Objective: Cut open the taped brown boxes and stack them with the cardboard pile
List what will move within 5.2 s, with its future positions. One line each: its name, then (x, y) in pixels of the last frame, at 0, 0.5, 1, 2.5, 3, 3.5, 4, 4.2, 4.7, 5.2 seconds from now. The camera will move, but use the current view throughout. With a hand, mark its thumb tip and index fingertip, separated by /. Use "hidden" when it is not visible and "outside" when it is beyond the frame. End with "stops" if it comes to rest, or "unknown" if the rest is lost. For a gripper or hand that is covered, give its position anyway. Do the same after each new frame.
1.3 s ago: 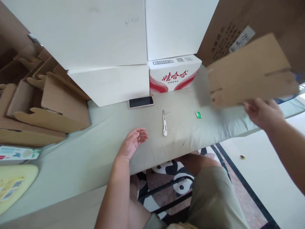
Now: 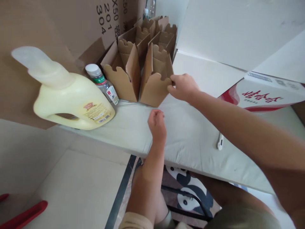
brown cardboard box: (156, 75) (238, 135) (242, 131) (244, 124) (238, 129) (237, 129) (234, 129) (234, 129) (232, 129) (223, 127)
white utility knife: (221, 141) (221, 141) (221, 141) (221, 141) (225, 131) (261, 143) (268, 174) (261, 178) (258, 176) (256, 146)
left hand: (161, 112)/(162, 116) (187, 119)/(198, 116) (201, 117)/(196, 111) (207, 134)/(202, 134) (213, 124)/(211, 118) (211, 124)/(213, 119) (211, 123)/(215, 119) (210, 123)/(215, 119) (208, 123)/(214, 119) (203, 121)/(202, 116)

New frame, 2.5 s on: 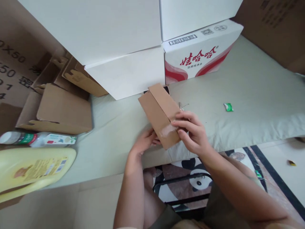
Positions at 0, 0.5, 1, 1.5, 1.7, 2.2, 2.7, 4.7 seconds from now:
brown cardboard box: (161, 116) (154, 126) (155, 126) (155, 126) (156, 125) (156, 125) (150, 126) (150, 125)
white utility knife: (181, 107) (182, 113) (204, 114) (195, 155) (193, 161) (192, 161) (201, 120) (187, 119)
left hand: (160, 130)/(161, 129) (143, 126)/(147, 118) (143, 127)/(148, 118) (143, 126)/(149, 117) (143, 126)/(150, 117) (142, 126)/(149, 117) (136, 127)/(140, 119) unknown
right hand: (178, 129)/(169, 125) (180, 119)/(178, 114) (199, 114)/(191, 105) (185, 149)/(178, 157) (184, 151)/(179, 159) (182, 152)/(177, 161) (195, 126)/(193, 117) (194, 114)/(193, 120)

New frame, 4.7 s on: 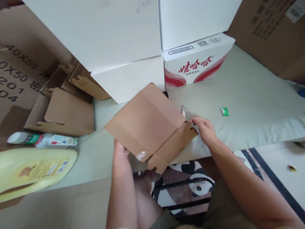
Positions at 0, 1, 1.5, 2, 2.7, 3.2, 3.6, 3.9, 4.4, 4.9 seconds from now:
brown cardboard box: (150, 127) (199, 83) (230, 56) stops
brown cardboard box: (62, 113) (62, 113) (62, 113) (62, 113) (109, 125) (162, 130) (160, 131) (160, 132) (151, 119) (155, 115)

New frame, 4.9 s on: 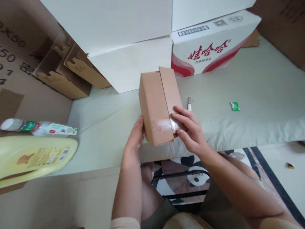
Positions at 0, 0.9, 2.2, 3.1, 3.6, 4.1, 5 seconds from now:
brown cardboard box: (160, 106) (151, 125) (152, 119) (154, 120) (144, 122) (161, 108) (170, 111)
white utility knife: (190, 105) (189, 109) (190, 154) (224, 148) (183, 116) hidden hidden
right hand: (176, 129)/(169, 115) (185, 116)/(185, 110) (179, 144)/(170, 146) (213, 139)/(195, 138) (185, 124)/(179, 111) unknown

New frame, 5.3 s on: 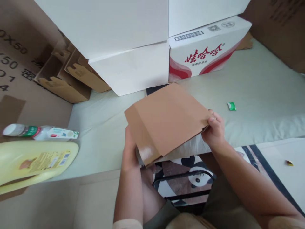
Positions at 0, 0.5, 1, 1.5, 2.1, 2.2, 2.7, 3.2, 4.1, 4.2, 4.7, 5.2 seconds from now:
brown cardboard box: (167, 123) (159, 127) (154, 120) (282, 84) (245, 41) stops
brown cardboard box: (86, 73) (86, 73) (86, 73) (86, 73) (86, 73) (86, 73) (86, 73) (89, 77) (156, 117) (159, 116) (161, 119) (163, 120)
right hand: (208, 117)/(207, 123) (202, 114)/(203, 121) (193, 119)/(188, 115) outside (238, 95)/(241, 93) (225, 101)/(227, 98) (121, 114)/(119, 112) (75, 88)/(77, 83) (182, 114)/(184, 110) (182, 113)/(189, 102) (184, 121)/(184, 108) (199, 130)/(183, 120)

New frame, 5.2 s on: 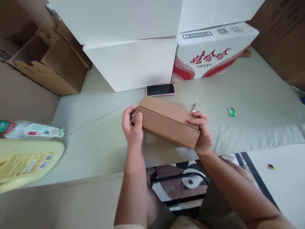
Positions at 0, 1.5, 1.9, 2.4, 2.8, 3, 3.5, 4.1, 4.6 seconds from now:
brown cardboard box: (167, 122) (163, 109) (158, 114) (173, 118) (171, 121) (168, 121) (169, 121) (168, 121) (165, 122)
white utility knife: (194, 107) (194, 107) (194, 107) (194, 107) (194, 107) (194, 107) (194, 107) (194, 107) (192, 116)
left hand: (140, 112)/(135, 106) (130, 112)/(133, 111) (129, 113)/(143, 113) (155, 119)/(158, 125) unknown
right hand: (207, 136)/(187, 124) (189, 134)/(180, 115) (188, 137)/(186, 115) (199, 132)/(188, 117) (188, 138)/(177, 124) (188, 138)/(176, 127) (187, 139)/(174, 129) (189, 133)/(180, 127) (184, 127)/(184, 120)

